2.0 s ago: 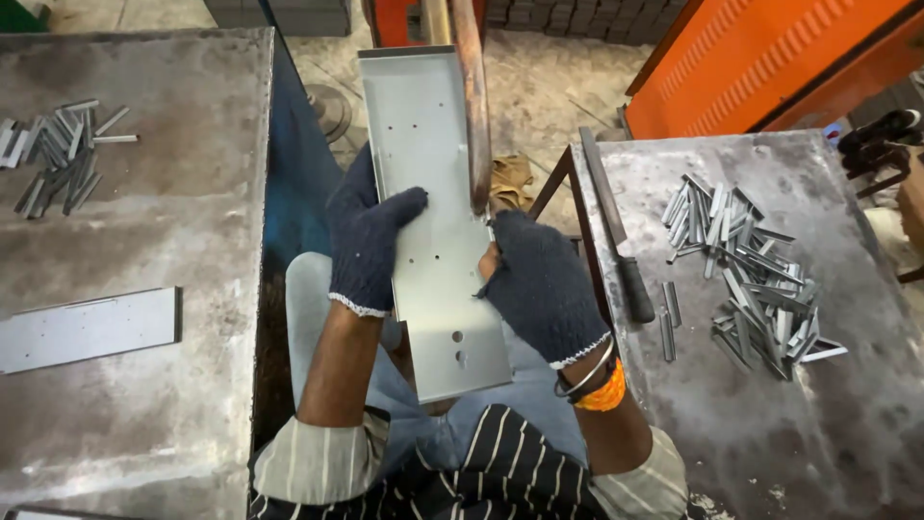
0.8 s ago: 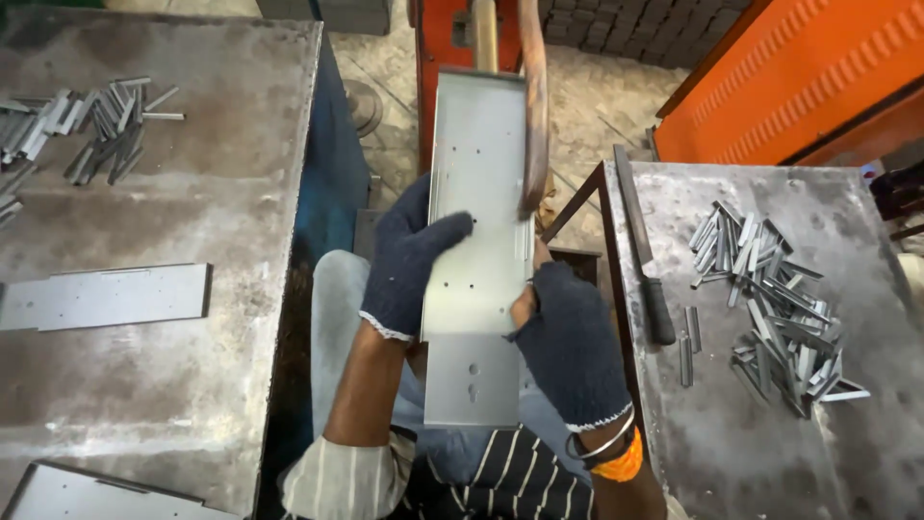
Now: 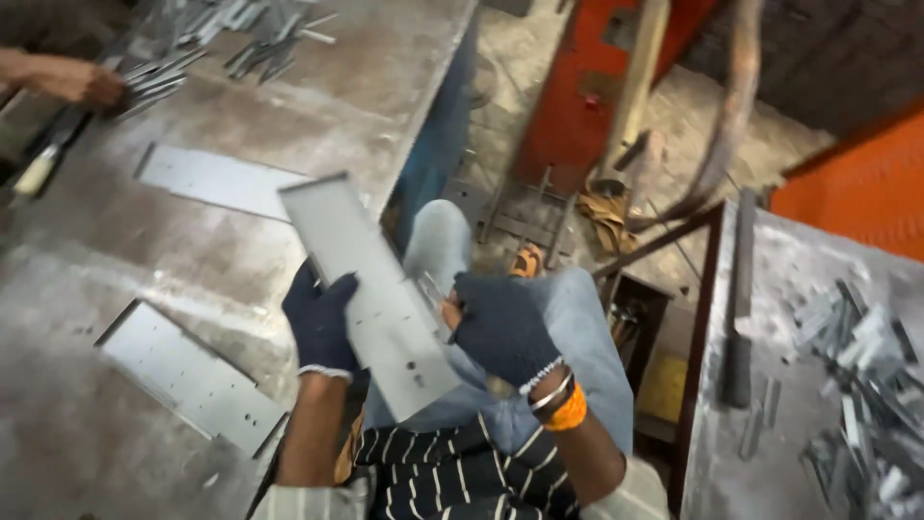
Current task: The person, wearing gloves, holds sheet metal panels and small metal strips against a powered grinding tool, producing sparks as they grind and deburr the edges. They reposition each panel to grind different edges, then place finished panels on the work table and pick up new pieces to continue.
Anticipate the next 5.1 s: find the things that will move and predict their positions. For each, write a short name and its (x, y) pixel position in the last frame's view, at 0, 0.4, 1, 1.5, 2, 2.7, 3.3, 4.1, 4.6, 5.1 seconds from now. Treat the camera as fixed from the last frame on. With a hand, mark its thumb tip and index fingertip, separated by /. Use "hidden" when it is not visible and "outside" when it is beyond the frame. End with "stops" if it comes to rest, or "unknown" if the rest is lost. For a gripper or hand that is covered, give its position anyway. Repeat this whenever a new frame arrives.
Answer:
sheet metal panel: (368, 296) (188, 384) (183, 400) (183, 400) (183, 400) hidden hidden hidden hidden hidden
sheet metal panel: (224, 182) (224, 182) (224, 182) (303, 225) (374, 169) (458, 260) (538, 283) (659, 367) (666, 359) (688, 340)
small flat metal bar: (432, 293) (386, 332) (417, 322) (430, 318) (463, 278) (521, 267) (626, 300) (777, 438) (816, 431) (707, 356)
narrow metal strip: (754, 433) (754, 433) (754, 433) (754, 433) (754, 433) (754, 433) (754, 433) (770, 423) hidden hidden
left hand: (355, 278)/(335, 253) (180, 383)/(174, 379) (354, 240)/(303, 219) (389, 255)/(354, 244) (365, 162)/(354, 161) (405, 169)/(428, 164) (526, 244)/(529, 239) (633, 309)/(631, 305) (636, 313)/(635, 301) (648, 335)/(651, 321)
right hand: (444, 306)/(461, 302) (392, 341)/(393, 337) (424, 332)/(423, 330) (437, 327)/(436, 326) (466, 291)/(465, 291) (522, 273)/(529, 283) (627, 296)/(610, 301) (769, 435)/(783, 451) (799, 411)/(806, 444) (691, 354)/(713, 351)

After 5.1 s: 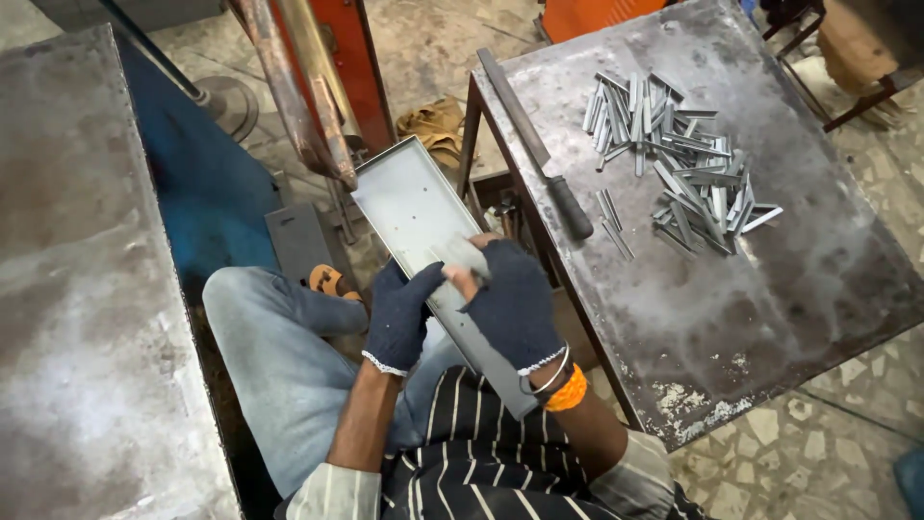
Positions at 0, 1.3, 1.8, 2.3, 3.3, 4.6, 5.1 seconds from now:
sheet metal panel: (437, 260) (400, 289) (276, 312) (280, 311) (248, 258) (102, 475) outside
small flat metal bar: (468, 257) (479, 259) (383, 260) (380, 260) (364, 234) hidden (98, 507)
left hand: (435, 267)/(438, 251) (399, 259)/(343, 198) (301, 277)/(251, 241) (307, 277)/(251, 237) (271, 215)/(230, 162) (160, 423)/(116, 417) outside
right hand: (453, 267)/(471, 248) (464, 255)/(458, 222) (369, 258)/(361, 219) (366, 258)/(383, 266) (361, 251)/(381, 250) (210, 390)/(217, 378) (108, 505)/(119, 493)

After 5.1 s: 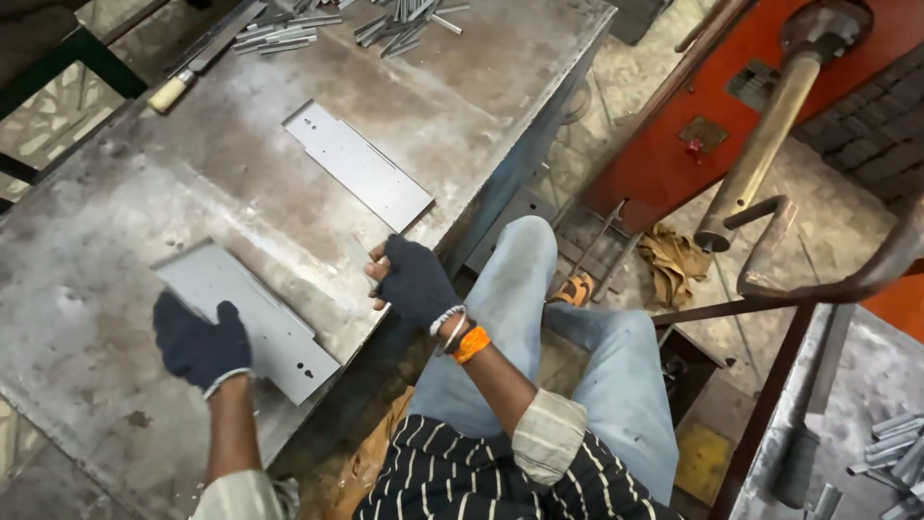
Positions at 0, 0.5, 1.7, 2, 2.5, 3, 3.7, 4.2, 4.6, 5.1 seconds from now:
sheet metal panel: (358, 165) (364, 177) (436, 198) (493, 219) (664, 363) (766, 460) (838, 435) (823, 414) (852, 471) (900, 453)
small flat metal bar: (361, 260) (421, 248) (492, 228) (550, 223) (677, 352) outside (799, 436) (821, 438) (865, 480) (879, 468)
narrow metal strip: outside outside outside outside outside outside (819, 416) (834, 420) (891, 454) outside
left hand: (232, 301)/(186, 292) (404, 231)/(441, 224) (452, 229)/(404, 199) (472, 192)/(473, 187) (643, 329)/(642, 309) (739, 396)/(741, 394) (784, 420)/(772, 409) (764, 408)/(758, 392) (761, 412)/(762, 391) (810, 402)/(801, 365)
right hand: (369, 267)/(372, 265) (428, 255)/(432, 256) (499, 236)/(498, 231) (554, 231)/(553, 224) (679, 358)/(682, 353) outside (801, 445)/(812, 447) (815, 439)/(818, 440) (852, 470)/(888, 479) (881, 450)/(921, 418)

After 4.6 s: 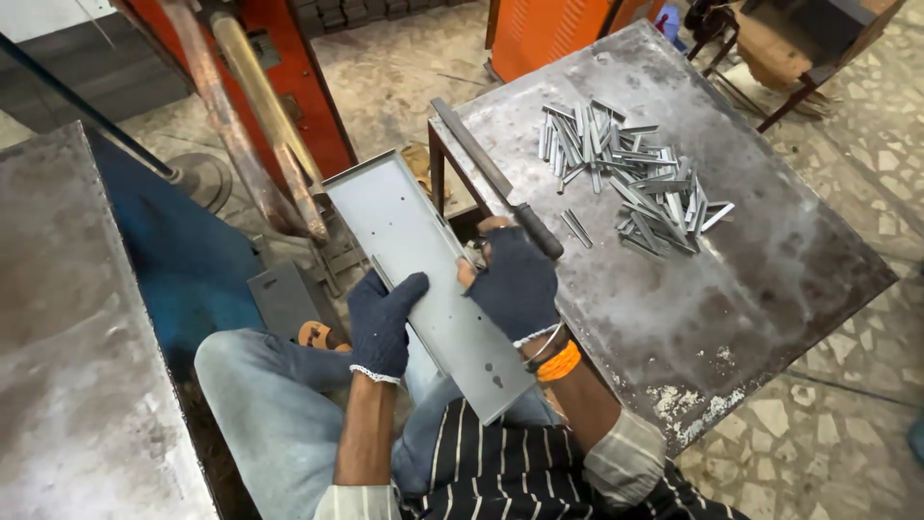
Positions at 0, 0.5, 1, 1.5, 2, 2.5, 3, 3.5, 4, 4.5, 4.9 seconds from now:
sheet metal panel: (432, 286) (358, 298) (266, 343) (258, 351) (252, 360) (243, 343) (217, 292) (222, 318) (230, 346) outside outside
small flat metal bar: (475, 257) (427, 273) (349, 297) (348, 307) (341, 308) hidden hidden hidden hidden (164, 512) outside
narrow metal strip: (450, 238) (399, 231) (311, 263) (307, 269) (300, 277) (297, 261) hidden hidden hidden hidden hidden
left hand: (420, 280)/(415, 263) (357, 292)/(348, 265) (287, 329)/(282, 304) (285, 336)/(278, 316) (279, 339)/(274, 313) (268, 322)/(264, 295) (235, 275)/(236, 248) (250, 299)/(249, 273) (251, 328)/(258, 305) outside outside
right hand: (465, 261)/(480, 242) (412, 266)/(405, 221) (340, 306)/(343, 289) (340, 317)/(334, 289) (329, 325)/(330, 297) (330, 317)/(343, 307) (328, 302)/(340, 288) (338, 335)/(331, 318) (328, 346)/(314, 308) (178, 497)/(199, 475) outside

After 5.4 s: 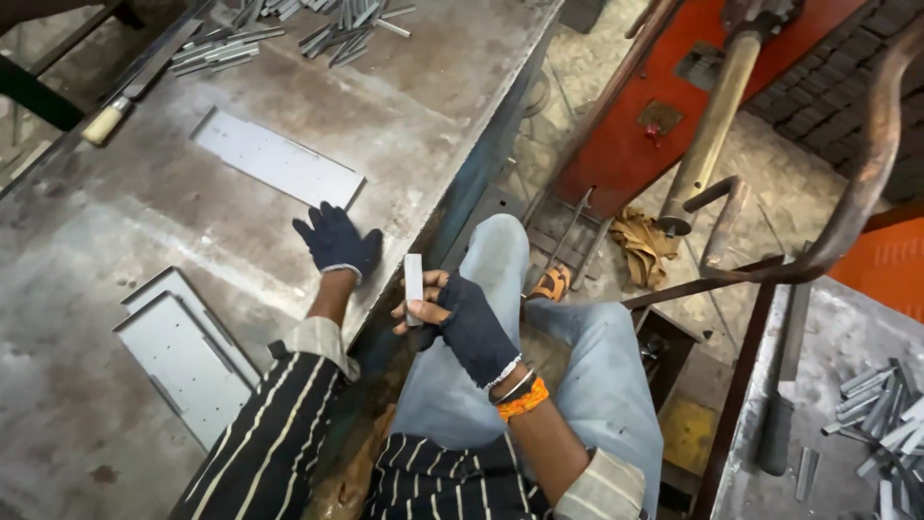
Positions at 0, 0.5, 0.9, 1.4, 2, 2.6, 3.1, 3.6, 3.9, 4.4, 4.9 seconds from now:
sheet metal panel: (277, 159) (392, 240) (404, 170) (570, 308) (689, 403) (709, 377) (697, 364) (709, 394) (750, 415) (745, 377) (691, 343)
small flat metal bar: (413, 287) (460, 276) (540, 290) (775, 443) (825, 500) (771, 426) (749, 384) (792, 409) (794, 436) (820, 411) (750, 364)
narrow metal strip: (803, 474) (803, 474) (803, 474) (803, 474) (803, 474) hidden hidden (790, 385) (806, 410) (826, 372) (762, 320)
left hand: (375, 230)/(336, 202) (417, 268)/(390, 210) (436, 195)/(404, 150) (585, 277)/(585, 267) (698, 364)/(690, 358) (701, 360)/(699, 356) (689, 369)/(690, 360) (699, 378)/(697, 364) (719, 400)/(718, 377) (721, 363)/(704, 317) (679, 327)/(659, 289)
right hand: (414, 303)/(409, 289) (462, 291)/(455, 276) (543, 307)/(535, 288) (748, 432)/(757, 454) (801, 481)/(826, 511) (764, 423)/(772, 426) (751, 395)/(757, 393) (770, 414)/(802, 405) (794, 428)/(810, 403) (812, 398)/(832, 370) (748, 349)/(761, 333)

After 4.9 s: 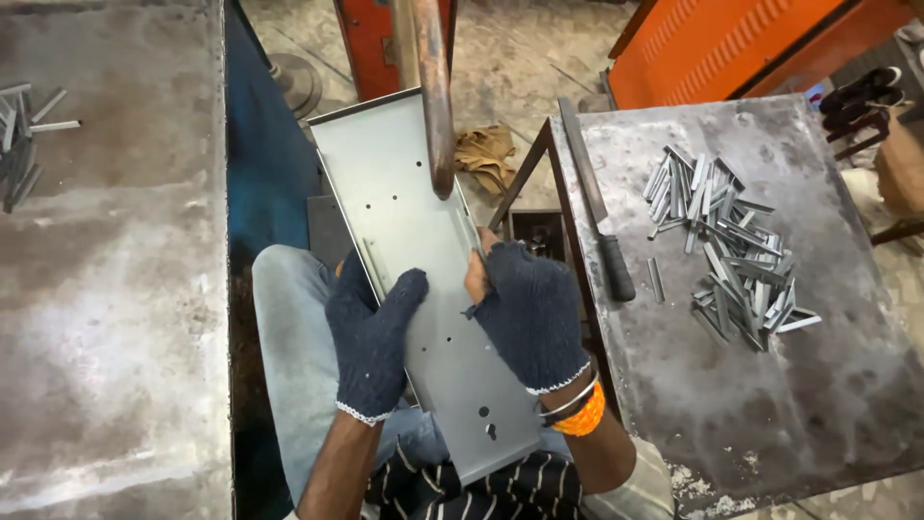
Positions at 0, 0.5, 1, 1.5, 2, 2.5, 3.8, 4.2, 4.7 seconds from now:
sheet metal panel: (429, 286) (421, 297) (426, 298) (426, 249) (407, 220) (402, 252) (161, 468) outside outside
sheet metal panel: hidden hidden hidden hidden hidden outside outside outside (102, 338)
small flat metal bar: (484, 269) (475, 262) hidden hidden hidden hidden (206, 457) (226, 395) (267, 355)
left hand: (417, 277)/(391, 252) (407, 273)/(395, 242) (411, 273)/(398, 236) (408, 223)/(397, 189) (391, 188)/(383, 150) (394, 209)/(388, 170) (143, 467)/(120, 471) outside (257, 306)/(230, 294)
right hand: (473, 259)/(477, 237) (461, 259)/(475, 268) (457, 272)/(470, 280) (475, 266)/(484, 246) (466, 246)/(480, 247) (465, 274)/(473, 272) (236, 469)/(242, 450) (236, 406)/(260, 389) (275, 364)/(299, 357)

